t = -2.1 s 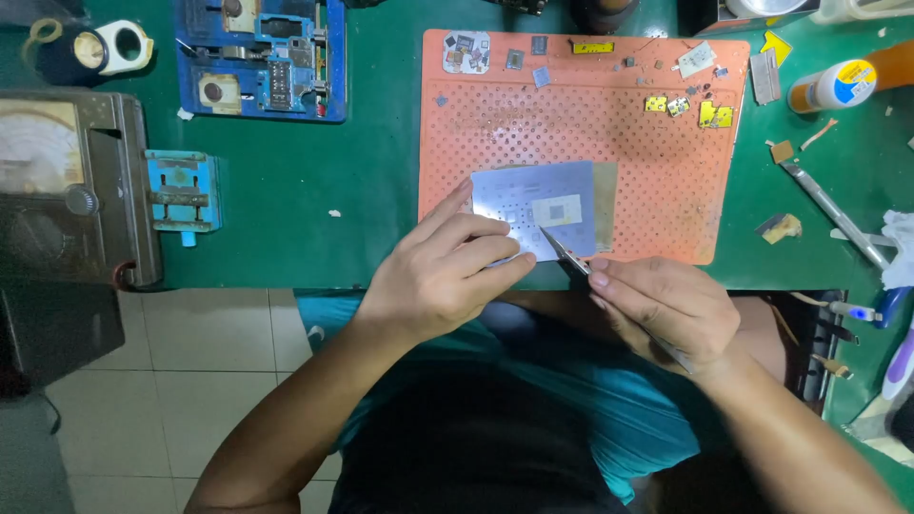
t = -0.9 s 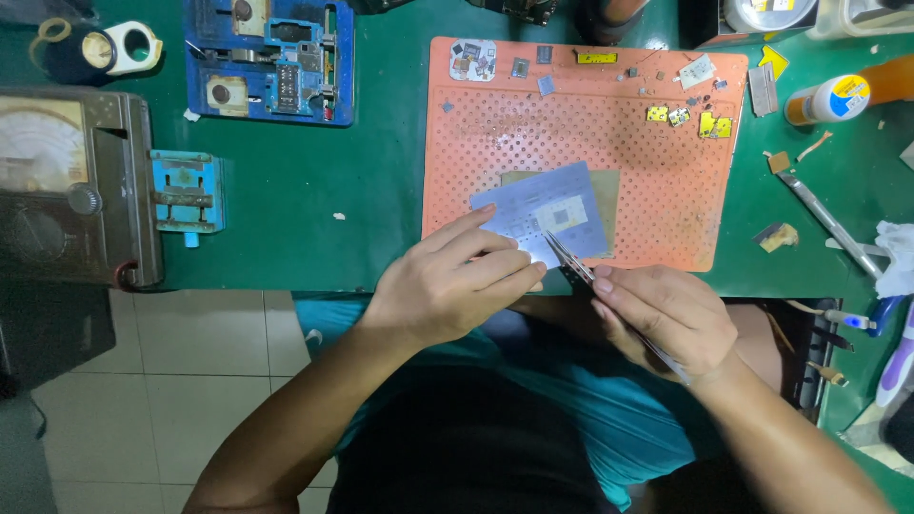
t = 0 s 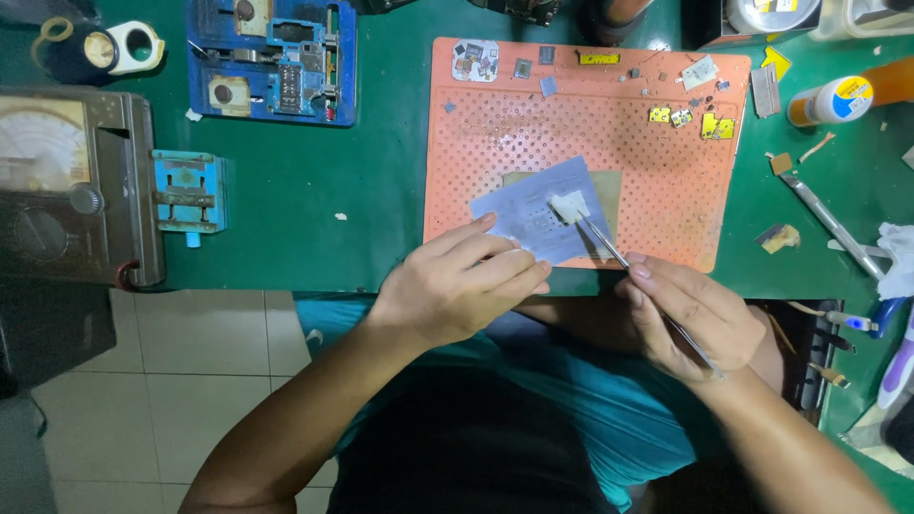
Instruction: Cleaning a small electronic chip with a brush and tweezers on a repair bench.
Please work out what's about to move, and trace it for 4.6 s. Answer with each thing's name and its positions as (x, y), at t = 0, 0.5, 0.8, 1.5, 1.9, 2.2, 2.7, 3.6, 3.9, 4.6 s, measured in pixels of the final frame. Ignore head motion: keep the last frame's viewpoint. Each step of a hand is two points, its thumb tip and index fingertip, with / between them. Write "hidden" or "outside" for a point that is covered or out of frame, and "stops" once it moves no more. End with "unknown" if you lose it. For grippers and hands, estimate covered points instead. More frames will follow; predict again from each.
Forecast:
perforated metal stencil: (540, 217) (539, 218) (538, 222) (388, 201) stops
metal tweezers: (646, 290) (693, 285) (713, 273) (737, 299) (742, 306) (747, 311) (805, 317) (815, 308) (833, 308) (697, 330)
small piece of white tape: (568, 207) (589, 198) (597, 195) (611, 223) (592, 246) (595, 265) (606, 285) (612, 295) (606, 294) (619, 310)
small square gray chip: (568, 208) (585, 200) (593, 198) (591, 228) (591, 246) (590, 264) (601, 282) (605, 293) (598, 292) (609, 310)
left hand: (545, 278)/(539, 269) (540, 270)/(531, 273) (525, 277)/(528, 283) (349, 266)/(364, 261) (555, 303)/(546, 209) (582, 297)/(559, 181) (575, 296)/(547, 200) (595, 312)/(579, 203) (589, 312)/(556, 197) (611, 326)/(573, 208)
right hand: (631, 288)/(637, 274) (679, 276)/(679, 257) (697, 255)/(695, 241) (720, 286)/(709, 268) (734, 300)/(720, 279) (738, 308)/(723, 283) (818, 313)/(778, 303) (826, 299)/(782, 293) (842, 301)/(794, 294) (630, 334)/(634, 304)

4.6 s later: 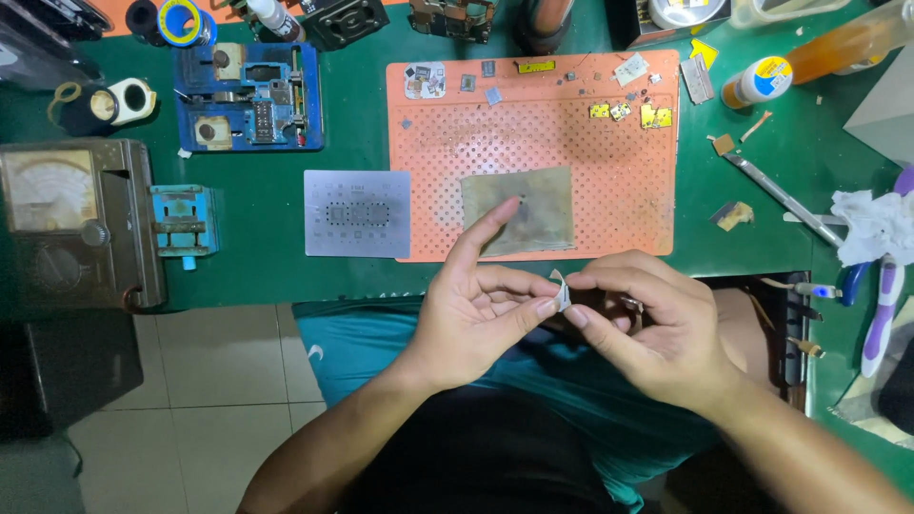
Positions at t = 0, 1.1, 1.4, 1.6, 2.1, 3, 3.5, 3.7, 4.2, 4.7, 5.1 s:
perforated metal stencil: (357, 214) (357, 214) (357, 214) (357, 214) (357, 214) (357, 214) (357, 214) (357, 214) (357, 214) (356, 216) (335, 227)
metal tweezers: (633, 303) (607, 306) (579, 331) (580, 333) (584, 300) (545, 312) (485, 412) (564, 438) (755, 299) (746, 258) (740, 227)
small piece of white tape: (560, 291) (544, 280) (545, 277) (540, 287) (512, 285) (481, 318) (489, 326) (544, 354) (735, 241) (789, 163) (789, 163)
small square gray chip: (561, 296) hidden hidden hidden hidden (529, 218) stops
left hand: (552, 306)/(513, 203) (532, 294)/(488, 218) (528, 294)/(487, 220) (537, 297)/(498, 225) (494, 297)/(455, 235) (464, 324)/(431, 251) (479, 330)/(452, 263) (530, 346)/(506, 293) (459, 308)/(434, 261) (348, 247)/(316, 166) (304, 246)/(270, 166)
right hand: (573, 313)/(574, 284) (584, 274)/(592, 276) (551, 291)/(560, 285) (553, 284)/(558, 280) (568, 257)/(572, 250) (495, 319)/(491, 309) (498, 373)/(476, 338) (579, 400)/(552, 359) (762, 283)/(747, 244) unknown

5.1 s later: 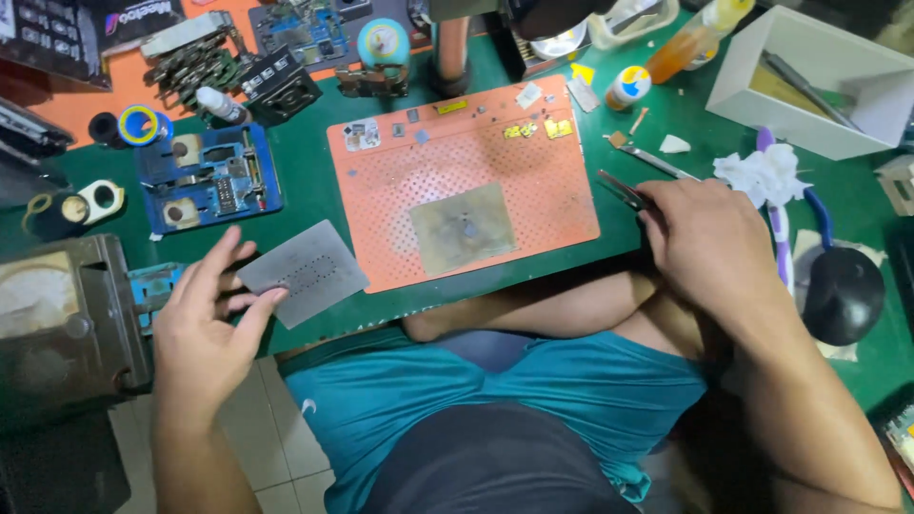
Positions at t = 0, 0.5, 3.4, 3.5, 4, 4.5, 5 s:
perforated metal stencil: (303, 273) (313, 283) (411, 255) stops
metal tweezers: (640, 203) (681, 220) (647, 208) stops
purple and white toothbrush: (778, 221) (778, 221) hidden (687, 200) (466, 266) (480, 261) (459, 255)
left hand: (277, 294)/(235, 229) (234, 268)/(227, 252) (383, 268)/(378, 250) (384, 269)/(371, 240) stops
right hand: (643, 216)/(638, 193) (691, 189)/(697, 194) (819, 178)/(812, 186) (699, 279)/(706, 224) (516, 333)/(479, 273) (515, 328)/(490, 263) (493, 326)/(475, 263)

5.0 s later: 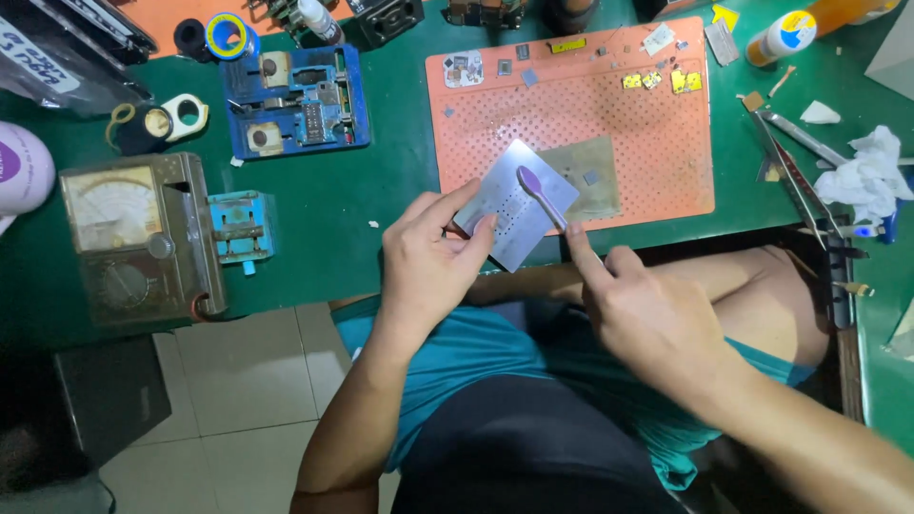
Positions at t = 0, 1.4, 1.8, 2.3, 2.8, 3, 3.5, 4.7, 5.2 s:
purple and white toothbrush: (554, 214) (553, 227) (554, 265) (535, 252) (555, 256) (578, 243) (561, 244) (568, 244) (573, 254)
left hand: (489, 219)/(478, 185) (487, 221)/(475, 187) (487, 221)/(475, 187) (486, 221)/(474, 187) (486, 221)/(482, 199) (488, 222)/(481, 201) (490, 229)/(486, 201) (513, 264)/(518, 257) (509, 265)/(517, 257)
right hand: (586, 295)/(575, 224) (601, 287)/(573, 227) (598, 326)/(569, 273) (583, 314)/(547, 256) (598, 316)/(568, 261) (620, 312)/(591, 248) (605, 309)/(571, 244) (620, 318)/(585, 250) (629, 318)/(591, 254)

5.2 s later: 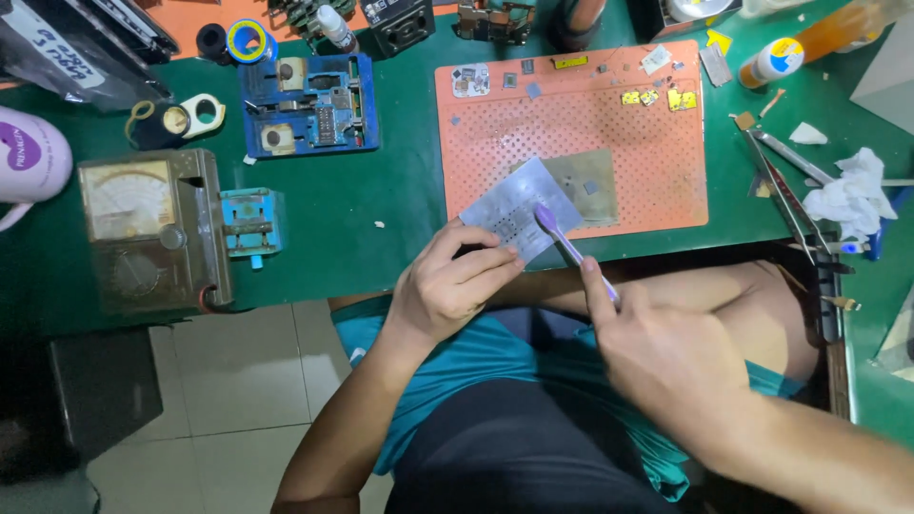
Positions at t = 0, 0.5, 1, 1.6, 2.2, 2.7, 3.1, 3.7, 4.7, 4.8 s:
perforated metal stencil: (520, 216) (520, 216) (519, 220) (433, 269) (375, 261) (371, 263) (336, 279) (296, 328) (355, 286) (354, 280)
purple and white toothbrush: (576, 254) (553, 265) (559, 269) (596, 231) (811, 224) outside outside hidden hidden hidden
left hand: (514, 265)/(521, 258) (513, 269)/(520, 264) (513, 270)/(520, 265) (412, 289)/(403, 288) (346, 290)/(310, 274) (340, 291)/(306, 275) (309, 312)/(281, 309) (275, 350)/(254, 348) (348, 309)/(330, 306) (346, 307)/(331, 306)
right hand: (627, 322)/(592, 260) (599, 332)/(565, 271) (600, 326)/(570, 272) (607, 300)/(612, 217) (793, 265)/(799, 231) (887, 212)/(907, 165) unknown

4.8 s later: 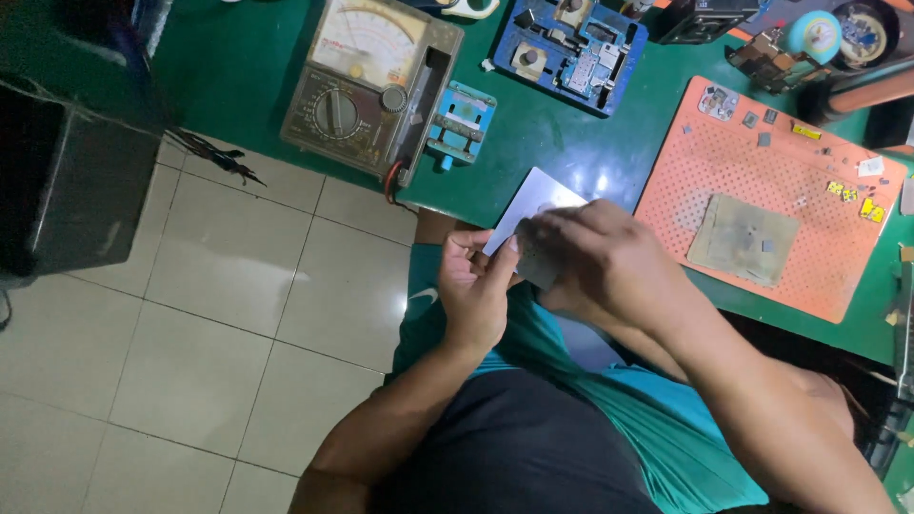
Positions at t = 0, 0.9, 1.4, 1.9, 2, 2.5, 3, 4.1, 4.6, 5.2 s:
perforated metal stencil: (533, 226) (535, 230) (508, 245) (323, 246) (354, 239) (481, 196) (538, 203) (498, 277) (508, 270) (380, 174)
crumpled white tissue: hidden hidden (595, 150) (524, 187) (548, 124) (530, 260) hidden (594, 192) (631, 213) (631, 213)
left hand: (515, 247)/(489, 239) (516, 245)/(492, 241) (484, 264)/(460, 258) (314, 273)/(268, 284) (334, 271)/(296, 282) (472, 239)/(459, 255) (548, 259)/(555, 266) (476, 320)/(488, 335) (465, 287)/(348, 232) (362, 205)/(268, 172)
right hand: (548, 248)/(538, 245) (576, 234)/(557, 228) (605, 184)/(581, 177) (546, 205)/(518, 206) (546, 158)/(524, 157) (547, 282)/(522, 278) (556, 242)/(549, 243) (598, 215)/(591, 180) (527, 343)/(595, 222) (569, 380)/(573, 307)

